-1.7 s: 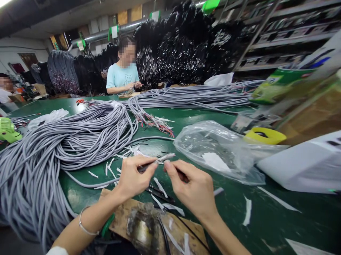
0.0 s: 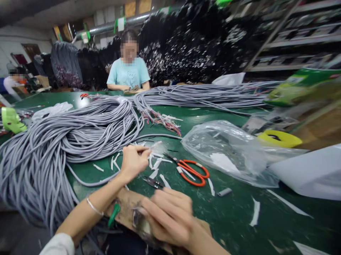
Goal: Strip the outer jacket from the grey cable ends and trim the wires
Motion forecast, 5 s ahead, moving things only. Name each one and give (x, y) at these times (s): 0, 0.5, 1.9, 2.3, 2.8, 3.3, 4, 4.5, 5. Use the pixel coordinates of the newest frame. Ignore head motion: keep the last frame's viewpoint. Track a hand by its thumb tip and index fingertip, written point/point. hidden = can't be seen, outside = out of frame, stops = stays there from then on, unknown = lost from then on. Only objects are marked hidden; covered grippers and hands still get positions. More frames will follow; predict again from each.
grey cable: (149, 150) (163, 157) (162, 158) (164, 161) (165, 158) (167, 160) (163, 158) (172, 162) (176, 168)
left hand: (152, 154)/(156, 153) (165, 154)/(160, 169) (160, 156)/(166, 165) (161, 158)/(166, 169) (164, 158)/(169, 163) (165, 162)/(171, 158) (163, 160)/(167, 158) (177, 165)/(174, 171) (182, 172)/(176, 170)
right hand: (154, 197)/(149, 201) (173, 160)/(169, 169) (178, 157)/(176, 161) (173, 161)/(172, 167) (181, 161)/(179, 167) (178, 161)/(177, 169) (169, 160)/(169, 157) (184, 150)/(181, 156) (183, 159)/(182, 160)

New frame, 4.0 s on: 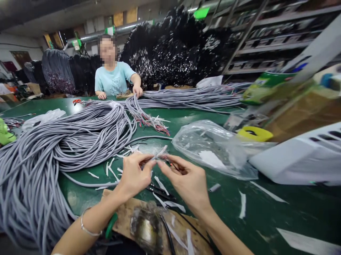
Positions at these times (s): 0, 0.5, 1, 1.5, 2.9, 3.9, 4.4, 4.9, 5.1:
grey cable: (154, 159) (162, 163) (166, 168) (155, 171) (150, 167) (150, 169) (154, 181) (147, 175) (148, 171)
left hand: (154, 161)/(158, 159) (166, 165)/(164, 171) (171, 171)/(166, 170) (163, 161)/(157, 167) (155, 152)/(152, 165) (153, 150)/(147, 160) (166, 168)/(167, 176) (157, 160)/(156, 171) (150, 153)/(156, 161)
right hand: (159, 160)/(159, 157) (172, 151)/(170, 156) (171, 159)/(170, 160) (166, 159)/(168, 163) (159, 165)/(155, 171) (158, 166)/(155, 170) (165, 157)/(161, 161) (157, 172)/(147, 172) (156, 169)/(148, 170)

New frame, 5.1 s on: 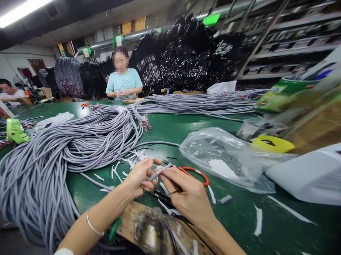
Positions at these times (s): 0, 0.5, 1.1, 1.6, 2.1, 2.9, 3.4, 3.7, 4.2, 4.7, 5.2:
grey cable: (154, 176) (149, 165) (167, 171) (167, 171) (167, 170) (162, 167) (183, 197) (171, 181) (164, 175) (159, 166) (143, 160)
black wire cutters: (164, 199) (164, 199) (164, 199) (164, 199) (164, 199) (164, 199) (164, 199) (164, 199) (164, 199) (164, 199) (151, 190)
left hand: (157, 158)/(162, 167) (160, 164)/(157, 171) (169, 172)/(171, 176) (165, 170)/(170, 176) (165, 168)/(167, 179) (164, 168)/(167, 172) (177, 188)/(178, 193) (173, 182)/(172, 189) (164, 177)/(171, 178) (162, 161)/(165, 168) (159, 164)/(154, 162)
right hand: (163, 175)/(154, 175) (192, 163)/(185, 164) (176, 172)/(176, 182) (173, 170)/(170, 171) (180, 169)/(174, 166) (177, 173)/(171, 177) (192, 166)/(184, 170) (175, 178)/(176, 182) (175, 185)/(171, 187) (170, 177)/(174, 191) (155, 191)/(154, 195)

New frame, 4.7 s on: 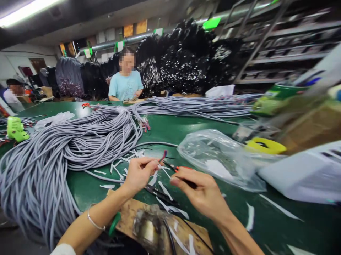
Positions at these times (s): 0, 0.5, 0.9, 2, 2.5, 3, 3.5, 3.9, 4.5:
grey cable: (158, 164) (143, 158) (156, 164) (166, 167) (166, 167) (150, 171) (156, 175) (156, 162) (154, 160)
black wire cutters: (160, 196) (149, 188) (167, 169) (196, 182) (197, 179) (204, 179) (193, 176) (192, 170) (170, 193)
left hand: (160, 159)/(164, 166) (158, 161)/(154, 160) (153, 167)/(160, 178) (172, 167)/(173, 171) (170, 166)/(172, 167) (163, 161)/(158, 163) (166, 160)/(160, 166) (160, 162)/(159, 165) (159, 164)/(162, 160)
right hand: (168, 174)/(171, 187) (153, 189)/(152, 192) (171, 168)/(161, 168) (173, 169)/(169, 175) (172, 169)/(171, 173) (176, 167)/(173, 169) (172, 165)/(169, 170) (172, 166)/(170, 170) (181, 173)/(178, 171)

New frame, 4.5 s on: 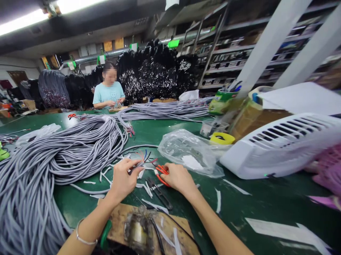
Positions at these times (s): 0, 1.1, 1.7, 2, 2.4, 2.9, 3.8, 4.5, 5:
grey cable: (137, 164) (138, 166) (139, 166) (140, 167) (142, 176) hidden hidden hidden hidden
grey cable: hidden hidden hidden hidden hidden hidden (65, 170) (79, 178) (92, 185)
red-handled scissors: (161, 172) (157, 174) (158, 177) (164, 173) (178, 165) (176, 169) (173, 175) stops
left hand: (142, 167)/(145, 162) (138, 165)/(144, 166) (140, 164)/(146, 167) (142, 166)/(147, 171) (141, 181)/(146, 191) unknown
right hand: (164, 173)/(161, 171) (148, 171)/(150, 169) (153, 174)/(152, 175) (149, 175)/(154, 174) (156, 167)/(167, 167) unknown

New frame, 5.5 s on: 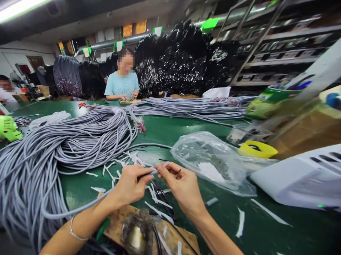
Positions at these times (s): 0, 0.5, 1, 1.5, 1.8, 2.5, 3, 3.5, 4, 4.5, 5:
grey cable: (99, 201) (95, 205) (96, 205) (90, 206) (93, 203) (91, 210) (92, 200) stops
left hand: (152, 176)/(158, 176) (144, 168)/(150, 163) (146, 169)/(151, 164) (143, 167)/(145, 165) (146, 168)/(147, 166) (142, 169)/(145, 169) (145, 165)/(150, 174) (147, 166)/(151, 173) (147, 163)/(147, 178) (149, 170)/(154, 170) (144, 165)/(149, 174)
right hand: (156, 163)/(157, 172) (154, 169)/(150, 175) (153, 167)/(150, 178) (144, 190)/(140, 192) (157, 170)/(154, 175) (145, 184)/(143, 190) (155, 167)/(154, 177) (154, 167)/(153, 180) (154, 167)/(151, 178) (155, 167)/(152, 178) (157, 168)/(157, 176)

